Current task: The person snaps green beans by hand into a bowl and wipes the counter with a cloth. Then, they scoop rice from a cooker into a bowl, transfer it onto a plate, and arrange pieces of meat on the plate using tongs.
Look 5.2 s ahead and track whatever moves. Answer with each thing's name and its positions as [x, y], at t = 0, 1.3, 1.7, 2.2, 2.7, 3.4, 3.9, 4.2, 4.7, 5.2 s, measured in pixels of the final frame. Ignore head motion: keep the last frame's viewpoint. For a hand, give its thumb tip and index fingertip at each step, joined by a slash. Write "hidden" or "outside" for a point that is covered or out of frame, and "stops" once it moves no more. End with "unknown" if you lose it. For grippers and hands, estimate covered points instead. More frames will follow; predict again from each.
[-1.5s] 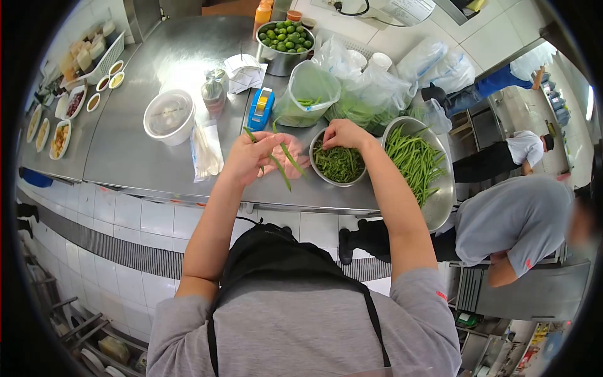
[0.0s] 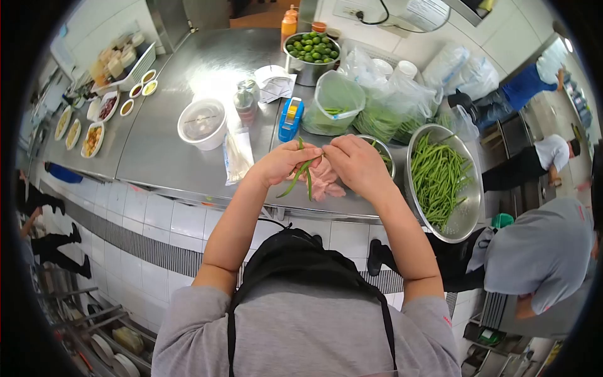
small bunch of green beans: [303, 170] [313, 149] [311, 144] [279, 147] [316, 141] [350, 147] [334, 139] [341, 148] [339, 150] [353, 75]
left hand: [317, 147]/[315, 160] [312, 122]/[314, 134] [299, 121]/[306, 124] [267, 124]/[279, 123] [306, 122]/[315, 113] [335, 132]/[346, 129] [323, 127]/[331, 121] [328, 133]/[337, 130] [335, 129]/[342, 126] [320, 100]/[324, 93]
right hand: [337, 156]/[325, 144] [338, 170]/[335, 165] [322, 152]/[322, 151] [306, 158]/[303, 158] [344, 159]/[339, 152] [371, 150]/[367, 146] [366, 160]/[369, 150] [354, 166]/[353, 166] [368, 159]/[372, 142] [350, 78]/[348, 74]

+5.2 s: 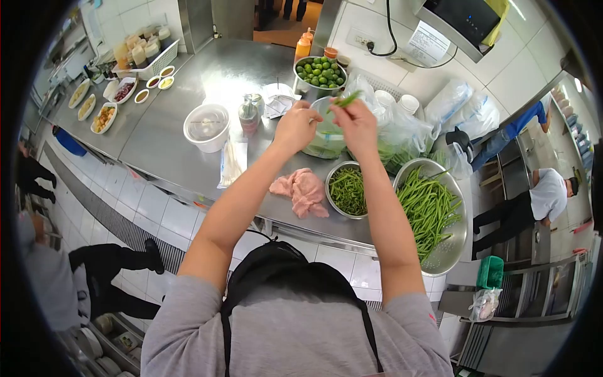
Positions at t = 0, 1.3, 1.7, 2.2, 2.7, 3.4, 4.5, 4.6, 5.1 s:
small bunch of green beans: hidden hidden hidden hidden hidden [413, 161] [361, 165] [371, 161] [337, 156]
left hand: [314, 122]/[319, 116] [433, 194]/[435, 189] [430, 198]/[430, 195] [435, 188]/[434, 184] [367, 167]/[366, 163] [380, 192]/[375, 189] [362, 159]/[362, 158] [366, 157]/[364, 153] [342, 159]/[347, 157]
right hand: [342, 103]/[341, 99] [424, 213]/[427, 216] [438, 246]/[442, 247] [431, 217]/[431, 216] [425, 186]/[425, 186] [412, 161]/[412, 162] [373, 179]/[368, 184] [390, 165]/[387, 169] [407, 210]/[406, 208]

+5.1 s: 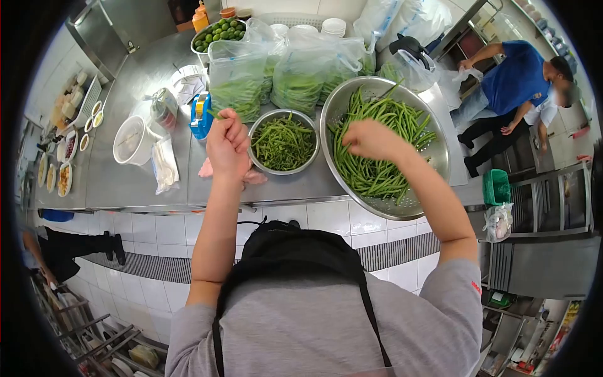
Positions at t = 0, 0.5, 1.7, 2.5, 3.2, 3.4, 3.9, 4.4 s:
small bunch of green beans: [220, 117] [317, 103] [268, 106] [210, 134] [185, 147] [185, 150] [195, 142] [274, 99]
left hand: [229, 117]/[232, 112] [342, 104]/[344, 93] [277, 115]/[271, 116] [205, 114]/[213, 111] [176, 127]/[188, 124] [185, 135]/[190, 130] [205, 133]/[212, 128] [275, 104]/[287, 97]
right hand: [352, 145]/[350, 143] [369, 98]/[368, 96] [282, 89]/[283, 91] [217, 151]/[221, 154] [276, 130]/[280, 118] [351, 123]/[358, 117] [374, 139]/[377, 140] [295, 96]/[293, 103]

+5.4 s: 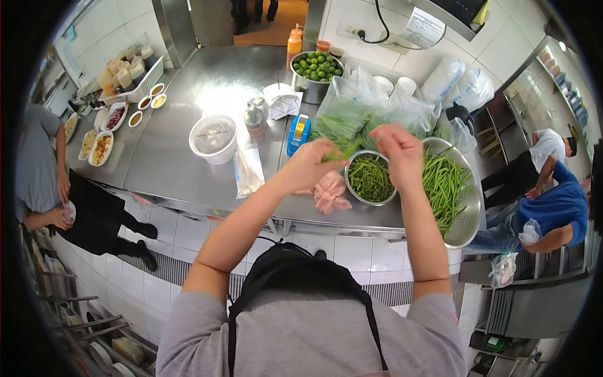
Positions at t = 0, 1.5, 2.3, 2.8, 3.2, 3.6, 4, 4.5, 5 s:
pink cloth: [327, 192] [327, 192] [327, 192] [327, 192] [327, 192] [323, 191] [282, 163] [242, 189] [131, 243]
small bunch of green beans: [343, 154] [354, 170] [333, 157] [367, 62] hidden hidden hidden hidden hidden
left hand: [342, 158]/[343, 151] [346, 143]/[356, 149] [335, 142]/[344, 137] [340, 81]/[340, 83] [337, 80]/[344, 74] [333, 182]/[329, 167] [271, 155]/[287, 142] [222, 177]/[242, 179] [117, 243]/[131, 240]
right hand: [370, 141]/[369, 139] [368, 182]/[368, 180] [346, 163]/[350, 157] [357, 58]/[353, 63] [359, 101]/[368, 100] [338, 93]/[335, 91] [290, 172]/[284, 152] [249, 210]/[224, 182] [130, 264]/[120, 262]

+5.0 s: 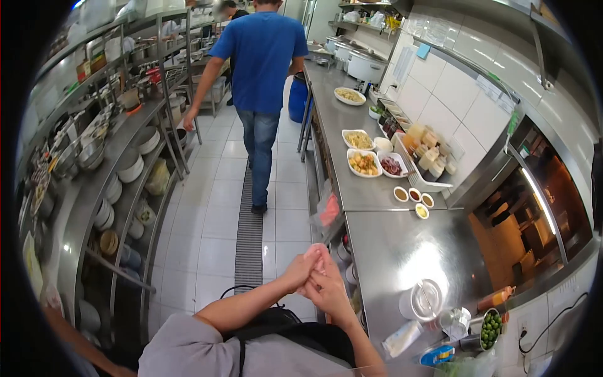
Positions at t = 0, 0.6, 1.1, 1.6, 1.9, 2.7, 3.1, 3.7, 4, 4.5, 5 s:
pink cloth: [318, 261] [268, 164] [296, 101] [275, 89] [261, 78] [244, 86] [251, 80] [308, 79] [330, 102] [337, 118] [340, 120]
left hand: [317, 250]/[321, 261] [268, 164]/[275, 167] [283, 115]/[280, 105] [282, 88]/[282, 91] [256, 89]/[255, 87] [254, 90]/[255, 89] [263, 84]/[261, 85] [273, 92]/[276, 92] [273, 91]/[276, 92] [289, 100]/[292, 101] [310, 106]/[314, 108]
right hand: [308, 279]/[306, 266] [265, 188]/[267, 177] [304, 107]/[305, 106] [289, 95]/[288, 93] [268, 79]/[267, 80] [247, 91]/[247, 89] [266, 79]/[263, 81] [312, 75]/[315, 77] [321, 103]/[328, 103] [331, 112]/[339, 115] [332, 116]/[339, 115]

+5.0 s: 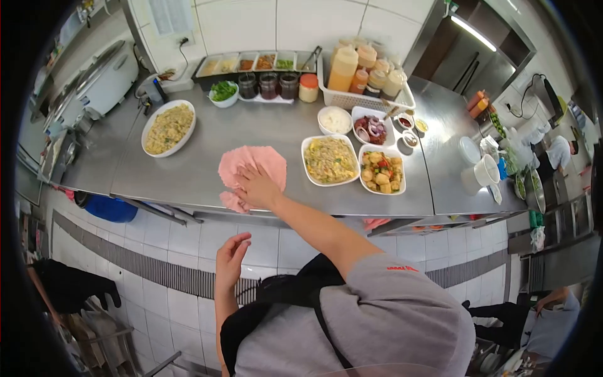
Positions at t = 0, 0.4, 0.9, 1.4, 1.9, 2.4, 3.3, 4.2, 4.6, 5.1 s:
pink cloth: [253, 173] [272, 176] [272, 176] [272, 176] [272, 176] [272, 176] [272, 176] [274, 175] [272, 179] [285, 183]
square white bowl of fried rice: [330, 159] [330, 159] [330, 160] [328, 161] [326, 162] [326, 162] [278, 125] stops
left hand: [247, 241]/[248, 232] [281, 201]/[281, 196] [305, 173]/[303, 169] [303, 176]/[304, 177] [302, 177]/[303, 177] [302, 180]/[305, 179] [274, 140]/[274, 137] [277, 153]/[257, 153] [274, 156]/[259, 153] [294, 165]/[274, 159]
right hand: [240, 187]/[239, 171] [311, 193]/[303, 185] [425, 171]/[425, 164] [423, 172]/[428, 169] stops

